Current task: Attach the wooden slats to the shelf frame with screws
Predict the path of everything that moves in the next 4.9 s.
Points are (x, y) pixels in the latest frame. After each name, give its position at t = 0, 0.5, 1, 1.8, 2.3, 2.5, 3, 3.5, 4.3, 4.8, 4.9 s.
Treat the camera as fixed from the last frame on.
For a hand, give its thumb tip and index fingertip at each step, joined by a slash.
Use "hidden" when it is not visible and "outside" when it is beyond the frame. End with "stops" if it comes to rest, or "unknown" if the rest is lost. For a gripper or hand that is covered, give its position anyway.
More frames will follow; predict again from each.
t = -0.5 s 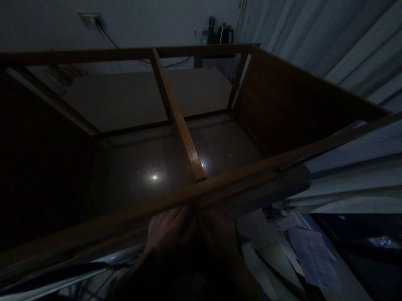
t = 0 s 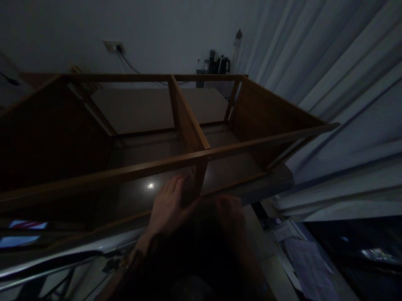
small metal hex key: hidden (210, 177) (204, 180) (204, 183) hidden hidden hidden hidden hidden hidden hidden
left hand: (198, 197)/(190, 179) (198, 197)/(193, 189) (195, 199)/(196, 189) (196, 198)/(196, 194) (195, 199)/(195, 194) (195, 199)/(194, 195) (194, 199)/(197, 195) (195, 200)/(199, 196) (216, 199)/(187, 148) (208, 189)/(218, 135) (208, 174)/(212, 139)
right hand: (217, 200)/(216, 200) (215, 177)/(213, 180) (207, 179)/(205, 183) (207, 184)/(204, 186) (211, 202)/(209, 202) (203, 203)/(205, 206) (200, 202)/(203, 205) (199, 201)/(201, 202) stops

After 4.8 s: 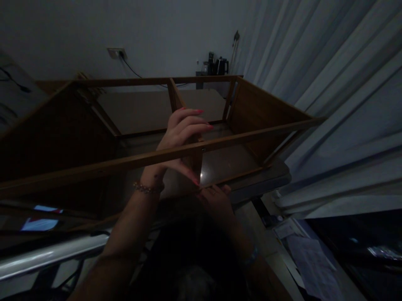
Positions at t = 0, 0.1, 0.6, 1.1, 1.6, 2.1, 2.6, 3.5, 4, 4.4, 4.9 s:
left hand: (203, 177)/(211, 130) (203, 165)/(207, 134) (208, 159)/(201, 142) (207, 155)/(200, 141) (207, 157)/(202, 140) (211, 151)/(202, 140) (219, 156)/(201, 141) (215, 149)/(204, 142) (217, 149)/(202, 143) (216, 150)/(204, 142) (218, 145)/(209, 141)
right hand: (197, 195)/(201, 197) (198, 195)/(200, 196) (199, 194)/(202, 197) (199, 194)/(202, 195) (199, 192)/(205, 194) (199, 192)/(203, 186) (198, 193)/(203, 187) (199, 193)/(204, 188) (218, 203)/(213, 195) (218, 209)/(212, 192) (221, 205)/(210, 195)

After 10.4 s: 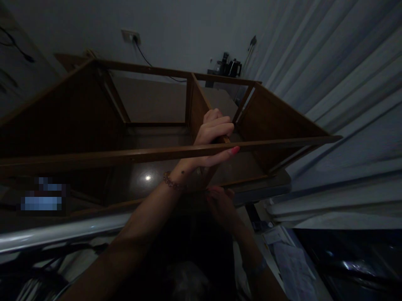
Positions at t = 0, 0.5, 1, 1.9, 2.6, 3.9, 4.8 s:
right hand: (210, 199)/(206, 195) (210, 199)/(206, 193) (210, 198)/(203, 192) (221, 201)/(222, 195) (224, 198)/(220, 203) (209, 199)/(208, 200) (208, 199)/(210, 200)

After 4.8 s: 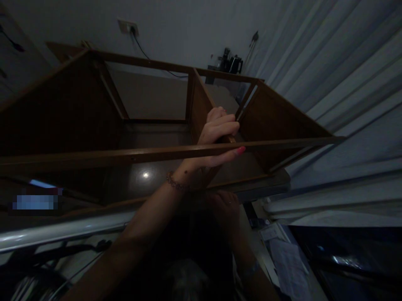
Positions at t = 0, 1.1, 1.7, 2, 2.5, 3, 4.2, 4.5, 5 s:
left hand: (248, 154)/(229, 143) (244, 148)/(230, 144) (252, 152)/(242, 148) (249, 152)/(240, 145) (245, 149)/(234, 143) (241, 149)/(234, 143) (243, 148)/(230, 143) (241, 148)/(236, 142) (243, 147)/(236, 144)
right hand: (209, 198)/(210, 199) (206, 196)/(209, 196) (201, 201)/(197, 199) (202, 205)/(196, 198) (207, 197)/(205, 188) (207, 197)/(213, 199) (207, 197)/(203, 202) (208, 194)/(198, 202) (197, 198)/(203, 201)

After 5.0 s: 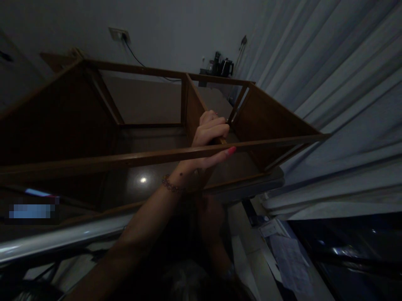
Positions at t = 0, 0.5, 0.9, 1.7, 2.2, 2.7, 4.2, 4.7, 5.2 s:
left hand: (234, 147)/(229, 144) (236, 149)/(224, 143) (237, 148)/(226, 145) (245, 150)/(229, 149) (237, 149)/(221, 143) (236, 150)/(221, 143) (238, 150)/(223, 144) stops
right hand: (196, 198)/(202, 201) (200, 204)/(198, 201) (203, 204)/(196, 201) (205, 194)/(213, 193) (203, 195)/(206, 197) (203, 194)/(204, 188) (205, 196)/(210, 190) (201, 202)/(199, 198) (201, 201)/(196, 197)

